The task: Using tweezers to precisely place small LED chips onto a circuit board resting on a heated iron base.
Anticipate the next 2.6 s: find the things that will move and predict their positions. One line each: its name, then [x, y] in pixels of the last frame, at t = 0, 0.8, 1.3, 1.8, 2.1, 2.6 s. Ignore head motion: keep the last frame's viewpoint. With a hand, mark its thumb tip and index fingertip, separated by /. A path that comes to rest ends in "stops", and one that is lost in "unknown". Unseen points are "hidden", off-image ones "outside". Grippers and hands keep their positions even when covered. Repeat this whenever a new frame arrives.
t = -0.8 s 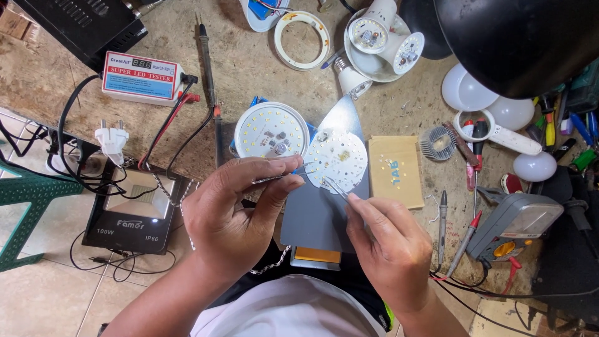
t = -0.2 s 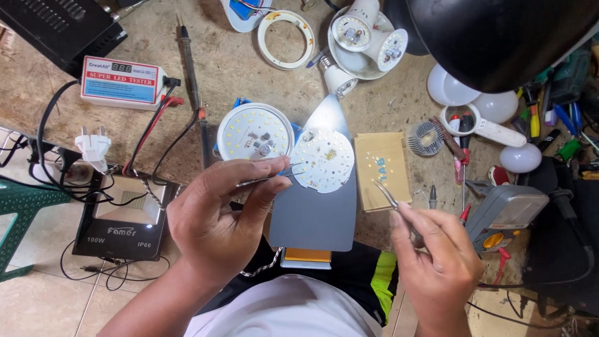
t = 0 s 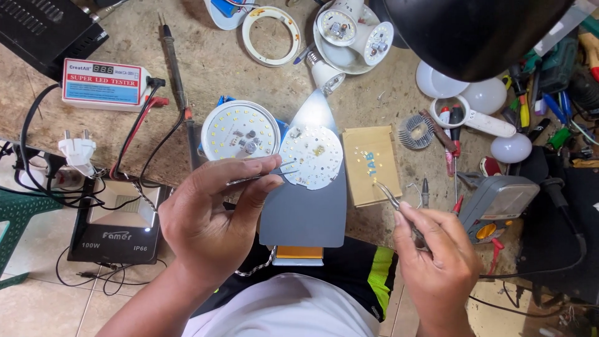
curved-tip metal tweezers: [393, 200] [329, 196] stops
right hand: [398, 217]/[405, 205] [340, 211]/[337, 199] stops

